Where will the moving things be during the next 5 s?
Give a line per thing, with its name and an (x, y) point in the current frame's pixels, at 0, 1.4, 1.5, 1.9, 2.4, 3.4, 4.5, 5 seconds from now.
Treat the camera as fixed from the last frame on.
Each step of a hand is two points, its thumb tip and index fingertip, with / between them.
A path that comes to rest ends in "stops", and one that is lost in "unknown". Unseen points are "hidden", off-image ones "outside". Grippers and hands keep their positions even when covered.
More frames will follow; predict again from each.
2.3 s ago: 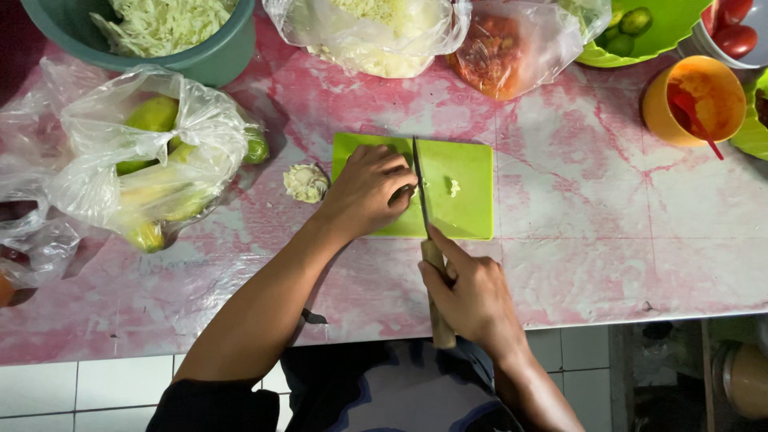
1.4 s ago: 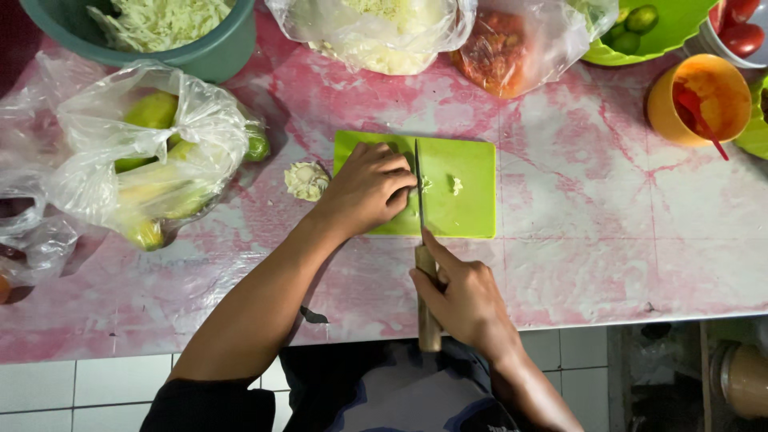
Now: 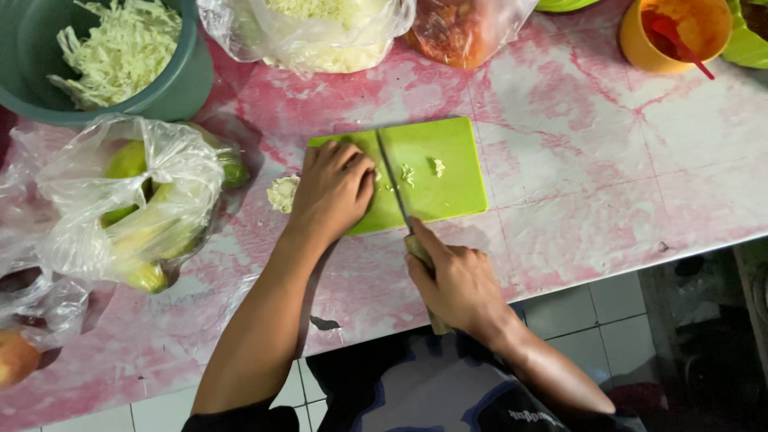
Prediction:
left hand: (371, 175)/(367, 170) (392, 185)/(392, 180) (394, 186)/(395, 180) (393, 187)/(394, 181) (391, 189)/(391, 184) (387, 190)/(385, 185) (381, 193)/(382, 187) (381, 193)/(384, 187)

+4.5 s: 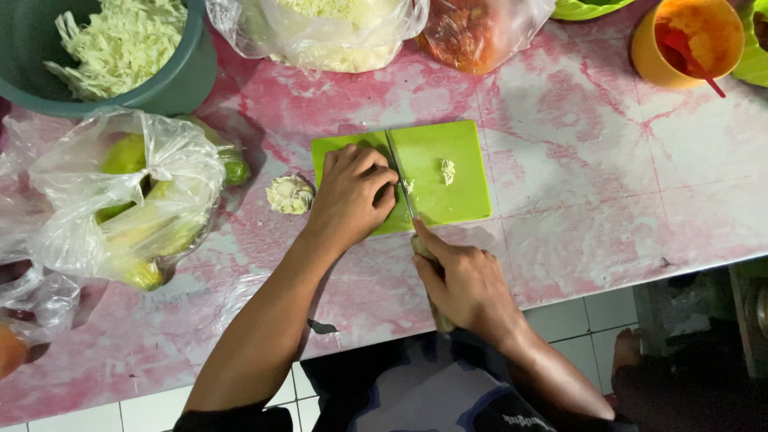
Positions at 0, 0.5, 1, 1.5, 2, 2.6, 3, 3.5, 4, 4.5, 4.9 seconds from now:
knife with wooden handle: (415, 228) (416, 221) (412, 231) (410, 220) (402, 237) (391, 228) (416, 225) (420, 237) (449, 223) (426, 224) (415, 222)
pale garlic slice: hidden hidden hidden hidden (357, 188) (333, 173) (354, 175) (354, 178) (394, 198) stops
left hand: (390, 190)/(391, 183) (389, 190)/(393, 183) (389, 187)/(389, 181) (390, 186)/(389, 182) (357, 184)/(356, 174) (332, 174)/(326, 169) (345, 174)/(344, 166) (346, 187)/(345, 179) (388, 206)/(390, 197) stops
right hand: (417, 260)/(416, 215) (419, 252)/(419, 210) (416, 260)/(415, 215) (413, 252)/(413, 209) (413, 273)/(409, 231) (398, 258)/(398, 218) (419, 255)/(421, 216) (431, 270)/(433, 230) (453, 259)/(457, 221) (424, 252)/(441, 214) (414, 254)/(423, 214)

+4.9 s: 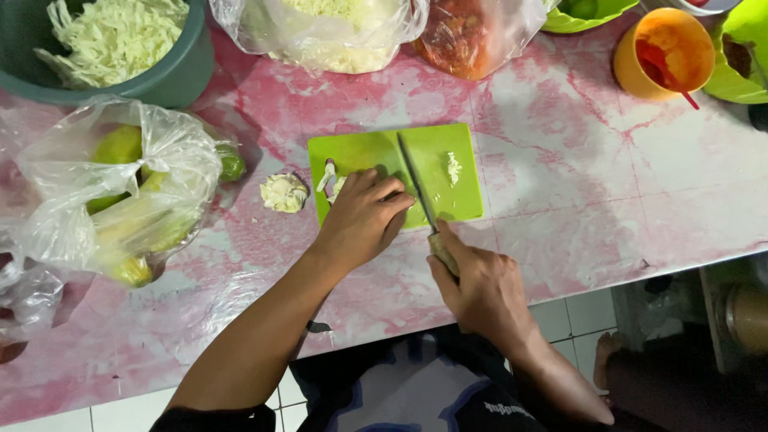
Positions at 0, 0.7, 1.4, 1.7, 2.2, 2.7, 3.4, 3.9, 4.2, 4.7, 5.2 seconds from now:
knife with wooden handle: (433, 228) (426, 233) (425, 237) (424, 235) (414, 232) (419, 232) (416, 233) (410, 234) (411, 237) (404, 244) (449, 228)
left hand: (403, 214)/(411, 205) (406, 211)/(410, 204) (408, 211)/(408, 203) (405, 211)/(402, 203) (397, 211)/(400, 203) (396, 213)/(397, 204) (394, 208)/(395, 203) (394, 207)/(391, 201) (393, 207)/(391, 200) (376, 187)/(369, 188) (368, 184)/(358, 174)
right hand: (432, 259)/(441, 220) (425, 266)/(426, 224) (424, 268)/(424, 224) (426, 269)/(426, 224) (415, 264)/(416, 219) (420, 264)/(419, 217) (418, 264)/(417, 216) (409, 265)/(408, 217) (412, 266)/(410, 220) (414, 278)/(410, 232) (453, 258)/(452, 218)

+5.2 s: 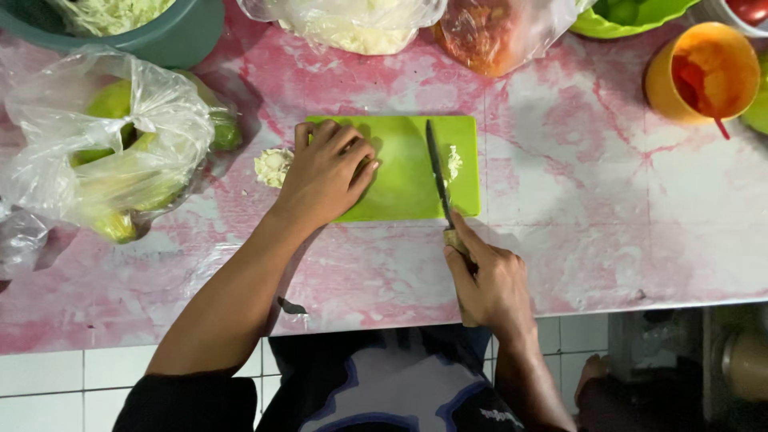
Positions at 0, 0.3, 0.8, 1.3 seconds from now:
knife with wooden handle: (450, 222) (441, 224) (430, 226) (442, 222)
pale garlic slice: hidden hidden (350, 164) (397, 176)
left hand: (375, 165)/(366, 153) (362, 155)/(357, 151) (352, 170)/(350, 158) (397, 190)/(399, 172)

